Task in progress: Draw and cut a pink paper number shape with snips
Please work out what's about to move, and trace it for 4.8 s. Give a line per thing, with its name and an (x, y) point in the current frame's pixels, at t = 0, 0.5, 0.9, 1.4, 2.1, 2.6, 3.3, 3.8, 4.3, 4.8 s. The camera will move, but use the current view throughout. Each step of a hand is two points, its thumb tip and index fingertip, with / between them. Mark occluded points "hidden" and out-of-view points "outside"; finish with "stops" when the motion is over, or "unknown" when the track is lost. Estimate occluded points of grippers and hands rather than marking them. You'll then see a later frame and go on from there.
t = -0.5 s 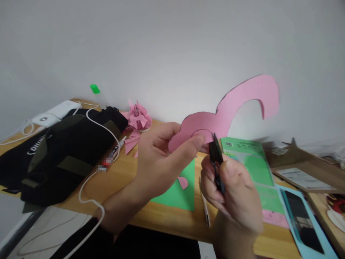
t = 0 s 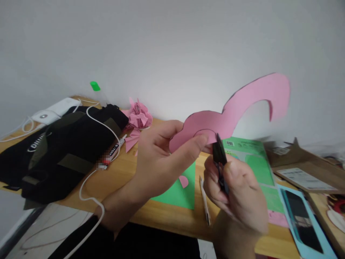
pink paper number cutout: (226, 121) (226, 125) (227, 126) (228, 125) (229, 122) (229, 122) (230, 124) (233, 126) stops
left hand: (213, 133)/(213, 143) (215, 134)/(215, 146) (216, 136)/(213, 149) (212, 133)/(210, 141) (219, 140)/(204, 152) (218, 139)/(210, 150) (216, 139)/(211, 150) (216, 138)/(215, 143) stops
right hand: (228, 159)/(220, 186) (230, 161)/(221, 187) (229, 163)/(222, 188) (229, 162)/(218, 188) (228, 159)/(216, 186) (227, 159)/(210, 182) (228, 162)/(214, 184) (228, 161)/(212, 183) (229, 162)/(211, 181) (227, 161)/(213, 187)

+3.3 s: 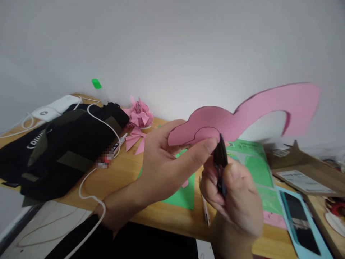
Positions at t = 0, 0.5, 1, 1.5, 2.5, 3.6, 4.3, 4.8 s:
pink paper number cutout: (233, 124) (237, 126) (237, 127) (237, 128) (240, 129) (239, 131) (239, 134) (241, 135)
left hand: (219, 139)/(214, 150) (219, 139)/(219, 143) (217, 141)/(218, 147) (218, 139)/(216, 145) (221, 142)/(217, 143) (219, 139)/(220, 145) (219, 141)/(213, 149) (219, 146)/(218, 146)

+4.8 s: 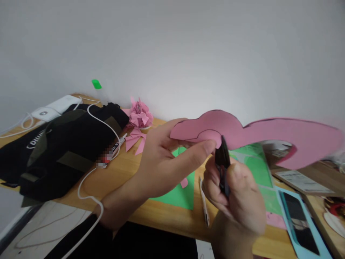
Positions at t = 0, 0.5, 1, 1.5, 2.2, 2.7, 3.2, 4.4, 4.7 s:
left hand: (219, 146)/(218, 146) (219, 139)/(223, 140) (214, 138)/(218, 139) (214, 137)/(218, 138) stops

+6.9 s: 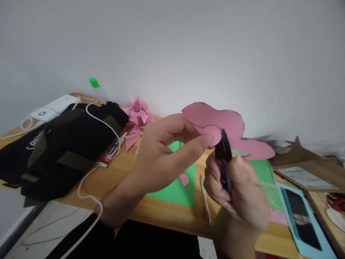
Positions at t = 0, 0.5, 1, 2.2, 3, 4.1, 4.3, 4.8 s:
left hand: (213, 136)/(213, 144) (213, 136)/(212, 147) (214, 135)/(209, 148) (211, 134)/(205, 146) (210, 135)/(208, 145) (212, 137)/(204, 150) (210, 136)/(209, 148) (213, 136)/(206, 147)
right hand: (230, 154)/(215, 178) (232, 154)/(215, 180) (234, 154)/(218, 182) (234, 154)/(217, 181) (234, 153)/(217, 181) (236, 155)/(219, 183) (236, 155)/(219, 182) (236, 156)/(221, 186)

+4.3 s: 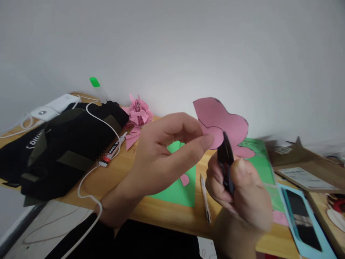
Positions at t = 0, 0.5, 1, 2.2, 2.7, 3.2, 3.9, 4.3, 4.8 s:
right hand: (237, 156)/(220, 183) (238, 158)/(221, 187) (240, 158)/(221, 183) (238, 160)/(227, 190) (240, 161)/(226, 191) (239, 160)/(224, 189) (241, 161)/(225, 191) (239, 158)/(228, 190) (237, 159)/(226, 187)

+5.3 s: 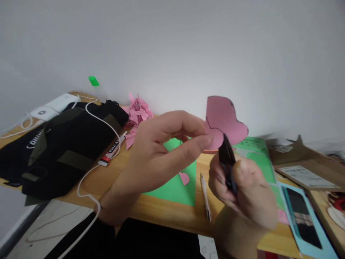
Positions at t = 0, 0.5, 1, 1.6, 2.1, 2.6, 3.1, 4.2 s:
right hand: (237, 156)/(232, 187) (235, 162)/(231, 189) (240, 160)/(228, 188) (237, 160)/(229, 190) (237, 157)/(229, 191) (238, 160)/(227, 192) (236, 160)/(227, 192) (238, 159)/(225, 189)

